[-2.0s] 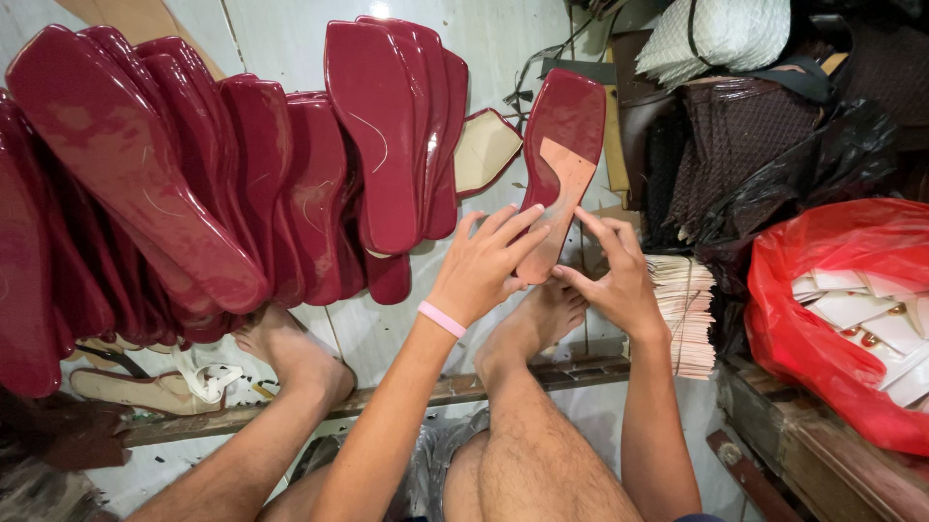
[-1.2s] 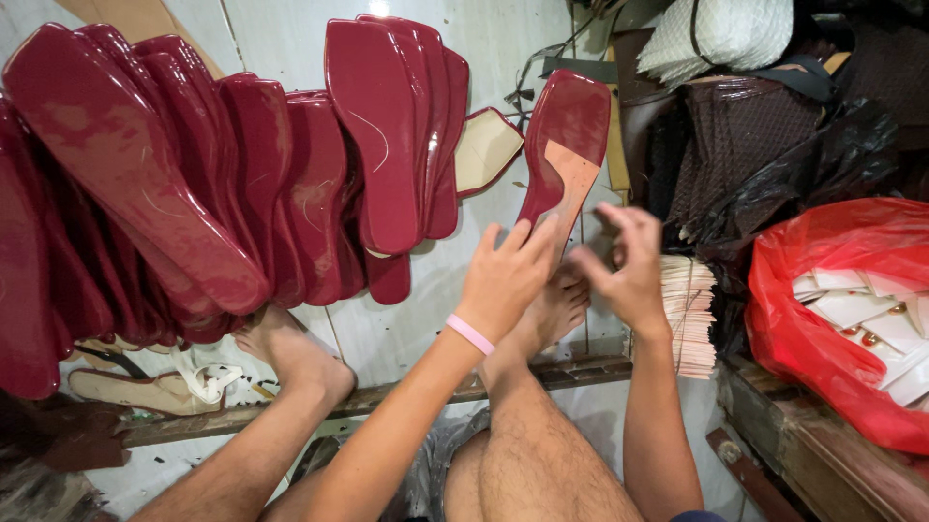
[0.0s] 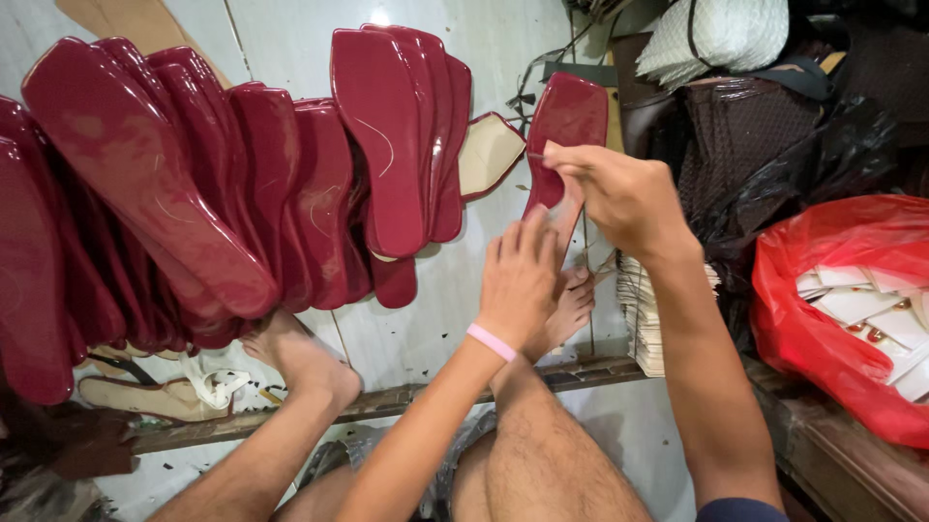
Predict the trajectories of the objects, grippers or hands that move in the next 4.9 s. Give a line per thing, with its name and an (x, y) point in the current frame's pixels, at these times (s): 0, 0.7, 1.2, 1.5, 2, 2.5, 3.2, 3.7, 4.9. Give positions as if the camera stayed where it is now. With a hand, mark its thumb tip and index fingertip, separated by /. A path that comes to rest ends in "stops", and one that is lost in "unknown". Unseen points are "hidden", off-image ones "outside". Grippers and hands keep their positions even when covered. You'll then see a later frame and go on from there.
tan cardboard template: (569, 206) (457, 159) (568, 201) (565, 198) (569, 202) (568, 203) (570, 202) (569, 195) (438, 173)
thin silver marking pen: (539, 155) (652, 206) hidden hidden hidden hidden hidden hidden (632, 203)
glossy maroon insole: hidden (568, 173) (568, 173) (568, 173) (568, 173) (568, 173) (568, 173) (568, 173) (469, 129)
left hand: (553, 269)/(550, 231) (446, 214)/(442, 200) (553, 295)/(538, 212) (535, 291)/(539, 221) (533, 287)/(554, 226) (531, 288)/(554, 228) (535, 269)/(553, 232) (534, 276)/(548, 237) (440, 230)/(426, 216)
right hand: (565, 170)/(557, 151) (674, 206)/(656, 202) (571, 273)/(579, 244) (555, 276)/(577, 231) (544, 293)/(576, 233) (545, 292)/(575, 236) (608, 247)/(605, 235) (571, 222)/(563, 212) (645, 199)/(633, 194)

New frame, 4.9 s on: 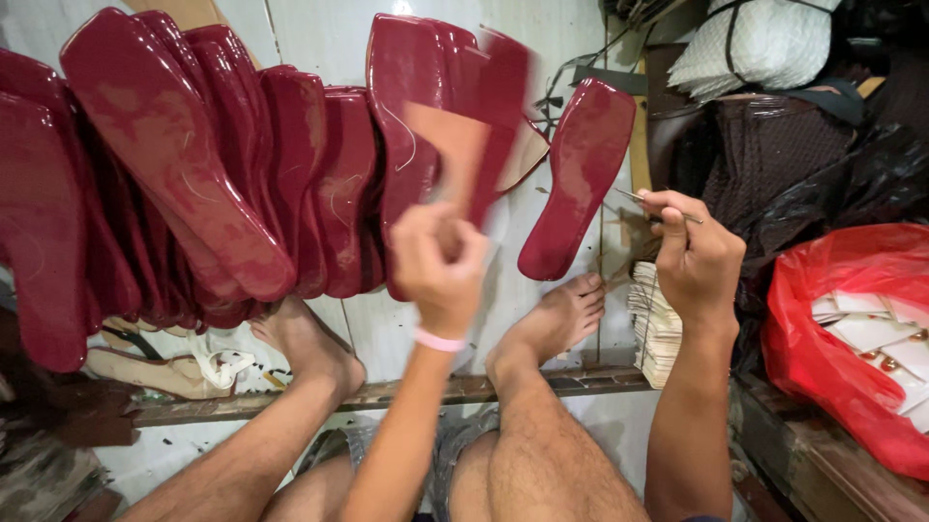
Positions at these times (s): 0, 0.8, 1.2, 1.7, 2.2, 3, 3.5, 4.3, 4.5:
tan cardboard template: (459, 167) (597, 199) (598, 197) (592, 200) (592, 202) (594, 205) (594, 206) (597, 194) (599, 196)
glossy maroon insole: (491, 123) (410, 136) stops
left hand: (458, 224)/(445, 209) (554, 278)/(556, 229) (538, 265)/(572, 213) (548, 271)/(577, 228) (552, 275)/(578, 233) (551, 278)/(579, 236) (553, 279)/(579, 236) (550, 271)/(575, 236) (552, 271)/(572, 239)
right hand: (667, 201)/(654, 196) (581, 264)/(610, 216) (577, 271)/(607, 217) (576, 275)/(602, 218) (577, 276)/(600, 220) (578, 279)/(604, 218) (578, 279)/(608, 218) (600, 222)/(589, 205) (616, 221)/(602, 205)

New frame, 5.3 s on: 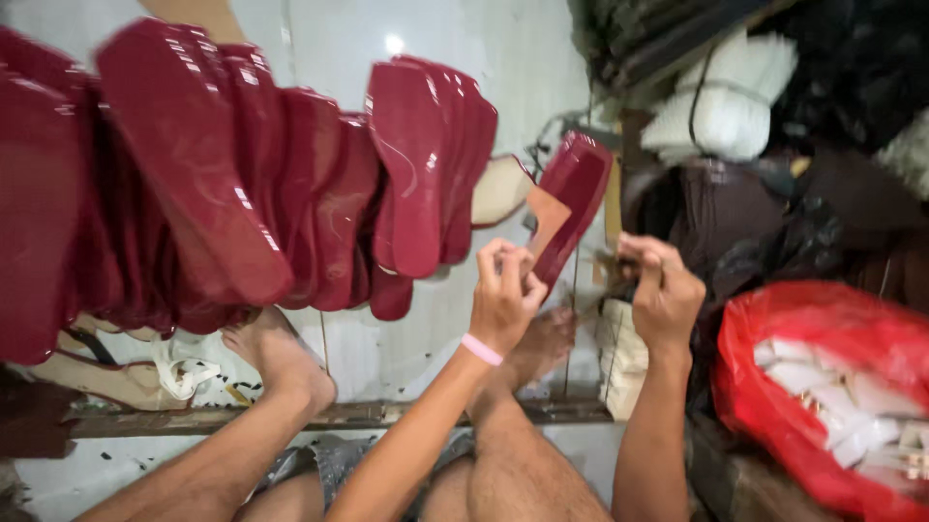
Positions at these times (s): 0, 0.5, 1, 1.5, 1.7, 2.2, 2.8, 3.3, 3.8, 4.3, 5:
tan cardboard template: (546, 226) (414, 157) (585, 233) (576, 228) (574, 229) (573, 229) (575, 229) (573, 229) (577, 226) (572, 225) (514, 184)
glossy maroon insole: (568, 206) (421, 147) stops
left hand: (529, 277)/(525, 255) (422, 215)/(409, 178) (540, 285)/(558, 242) (518, 307)/(556, 256) (529, 304)/(559, 257) (530, 303)/(559, 254) (532, 304)/(558, 255) (546, 303)/(553, 265) (544, 302)/(552, 263) (562, 291)/(550, 258) (495, 242)/(489, 233)
right hand: (652, 247)/(633, 240) (666, 266)/(647, 260) (580, 286)/(596, 260) (558, 289)/(587, 242) (557, 292)/(583, 243) (554, 296)/(581, 245) (553, 296)/(582, 243) (615, 247)/(604, 252) (577, 253)/(570, 240) (596, 216)/(589, 203) (665, 253)/(647, 246)

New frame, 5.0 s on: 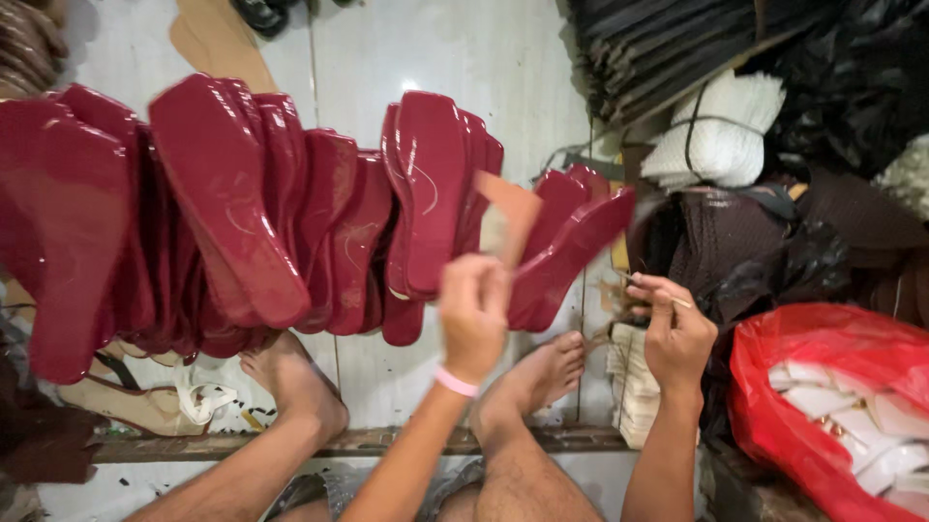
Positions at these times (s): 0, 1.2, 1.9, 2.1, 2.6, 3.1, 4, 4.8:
tan cardboard template: (515, 220) (559, 247) (570, 264) stops
glossy maroon insole: (569, 254) (375, 137) stops
left hand: (499, 274)/(493, 265) (536, 279)/(539, 273) (518, 328)/(555, 290) (522, 339)/(556, 294) (526, 329)/(562, 294) (530, 329)/(564, 301) (542, 324)/(564, 298) (530, 328)/(554, 297)
right hand: (662, 284)/(644, 277) (573, 305)/(590, 275) (559, 328)/(580, 280) (557, 332)/(579, 279) (554, 335)/(578, 280) (554, 335)/(578, 281) (602, 301)/(610, 284) (583, 275)/(577, 266)

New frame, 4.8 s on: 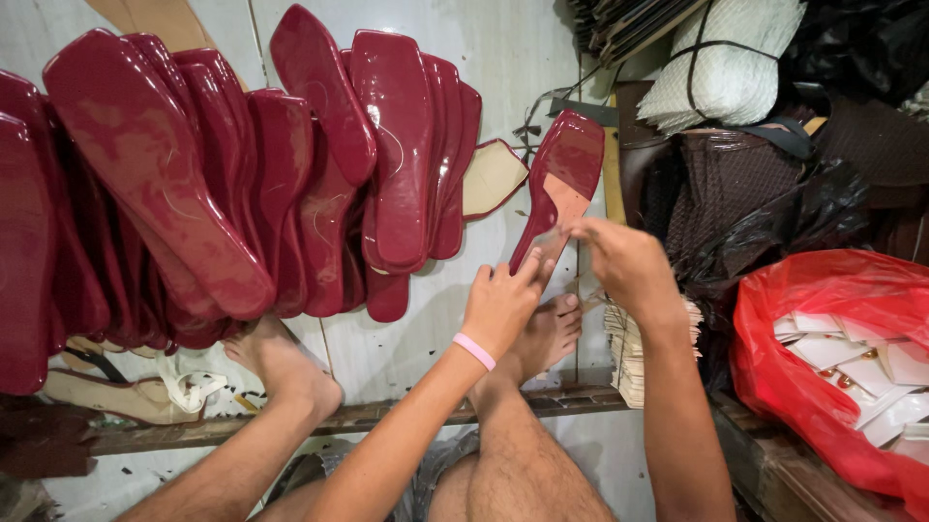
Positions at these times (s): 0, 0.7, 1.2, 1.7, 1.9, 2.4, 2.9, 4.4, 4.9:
tan cardboard template: (565, 215) (534, 207) (395, 143) (559, 207) (561, 207) (566, 215) (564, 216) (567, 211) (562, 218)
glossy maroon insole: (559, 194) (536, 186) (418, 148) stops
left hand: (524, 291)/(548, 256) (518, 262)/(510, 230) (391, 201)/(388, 175) (541, 264)/(537, 215) (531, 294)/(548, 228) (521, 297)/(551, 243) (528, 299)/(558, 243) (527, 283)/(554, 240) (529, 284)/(550, 244)
right hand: (577, 232)/(571, 223) (644, 236)/(627, 229) (641, 245)/(624, 238) (600, 249)/(591, 242) (567, 267)/(579, 234) (552, 283)/(573, 234) (553, 288)/(574, 234) (571, 238)/(562, 225) (577, 210)/(568, 200)

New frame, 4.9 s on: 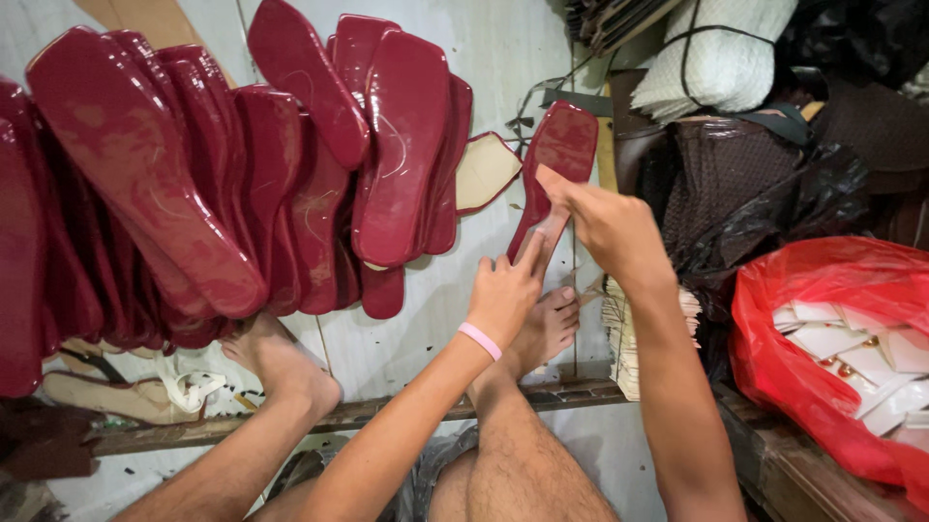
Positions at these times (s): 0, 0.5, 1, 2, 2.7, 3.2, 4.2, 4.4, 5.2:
tan cardboard template: (555, 210) (555, 205) (363, 137) (552, 208) (558, 209) (557, 210) (558, 202) stops
glossy maroon insole: (553, 181) (556, 184) (404, 121) stops
left hand: (524, 278)/(543, 237) (536, 261)/(534, 236) (397, 205)/(375, 187) (521, 291)/(538, 228) (518, 286)/(543, 233) (514, 290)/(543, 234) (525, 281)/(535, 244) (524, 281)/(533, 248) (528, 251)/(527, 233)
right hand: (567, 202)/(559, 192) (630, 207)/(617, 198) (644, 219)/(626, 215) (549, 275)/(560, 233) (541, 291)/(559, 242) (542, 291)/(557, 243) (560, 228)/(551, 218) (556, 226)/(548, 219) (634, 216)/(617, 208)

